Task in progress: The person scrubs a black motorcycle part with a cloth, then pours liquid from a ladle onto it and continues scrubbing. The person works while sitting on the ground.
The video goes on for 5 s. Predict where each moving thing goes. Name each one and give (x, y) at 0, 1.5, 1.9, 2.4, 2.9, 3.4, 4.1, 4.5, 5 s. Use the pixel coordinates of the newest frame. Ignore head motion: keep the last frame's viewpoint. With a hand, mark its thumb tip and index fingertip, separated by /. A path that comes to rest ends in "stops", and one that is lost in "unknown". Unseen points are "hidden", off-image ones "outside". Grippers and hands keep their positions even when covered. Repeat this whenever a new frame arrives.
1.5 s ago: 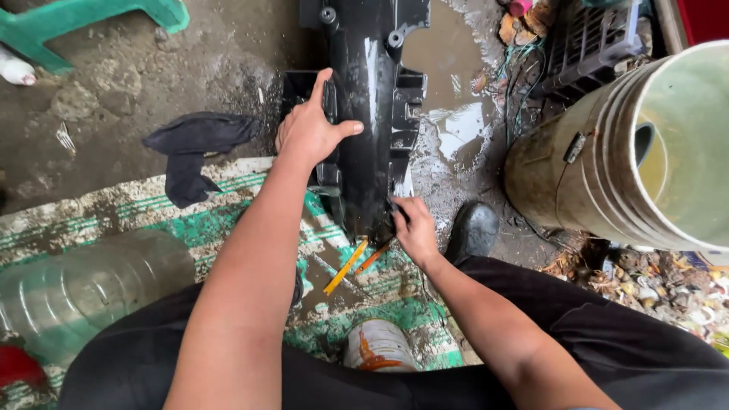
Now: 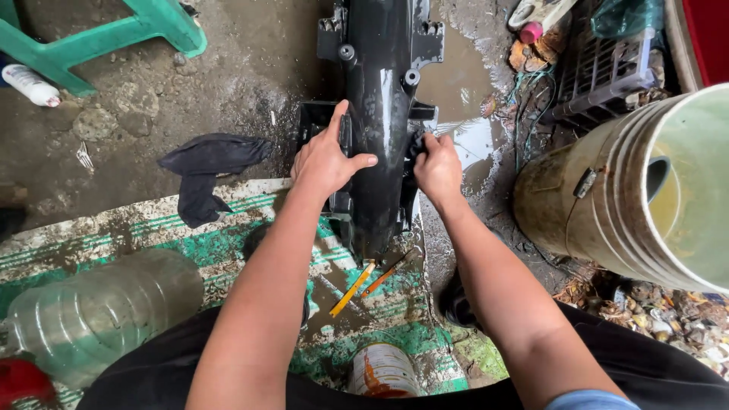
black plastic motorcycle fender: (379, 82) (375, 83) (366, 81) (370, 80) (375, 77) (381, 66) stops
small dark scrubbing cloth: (418, 145) (418, 161) (461, 164) (406, 143) (441, 148) outside (424, 6) (423, 17) outside
right hand: (424, 155)/(422, 139) (428, 173)/(419, 154) (467, 173)/(470, 168) (409, 167)/(408, 153) (447, 133)/(439, 122) (420, 10)/outside (420, 11)/(424, 1) (422, 28)/(422, 36) (429, 1)/outside

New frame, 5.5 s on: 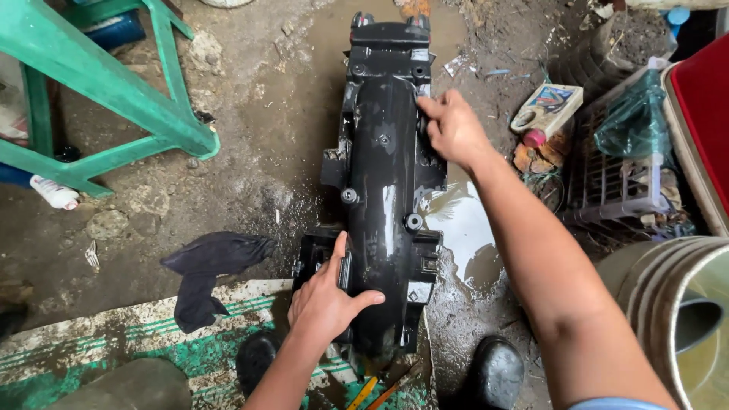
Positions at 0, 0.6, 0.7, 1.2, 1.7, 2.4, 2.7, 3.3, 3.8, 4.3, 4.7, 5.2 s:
black plastic motorcycle fender: (383, 198) (385, 195) (386, 197) (389, 195) (390, 195) (391, 197) (386, 198) (385, 184) (388, 188) (390, 178) (385, 183) (371, 190)
small dark scrubbing cloth: (423, 117) (399, 72) (399, 62) (407, 92) (390, 119) hidden hidden (369, 156) (366, 168) (364, 176) (362, 184) (360, 194)
left hand: (385, 290)/(340, 230) (390, 292)/(343, 230) (391, 292)/(345, 231) (401, 292)/(355, 233) (406, 294)/(363, 233) (412, 294)/(371, 233) (404, 296)/(369, 232) (408, 292)/(376, 233) (407, 291)/(374, 232) (409, 293)/(378, 235) (404, 292)/(374, 237) (383, 279)/(362, 239)
right hand: (432, 119)/(421, 99) (399, 79)/(401, 66) (406, 63)/(405, 58) (405, 101)/(410, 83) (393, 136)/(396, 133) (373, 138)/(381, 120) (382, 135)/(393, 125) (381, 189)/(387, 194) (370, 174)/(382, 180) (374, 204)/(382, 210) (347, 205)/(360, 203) (365, 198)/(367, 190)

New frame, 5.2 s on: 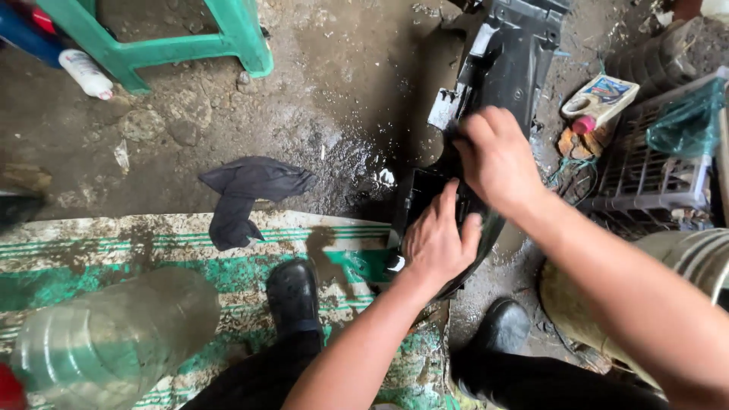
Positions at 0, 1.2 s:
black plastic motorcycle fender: (484, 131) (515, 174)
small dark scrubbing cloth: (454, 137) (537, 238)
left hand: (477, 218)/(456, 179) (472, 217)/(441, 187)
right hand: (457, 142)/(465, 133) (557, 239)/(551, 222)

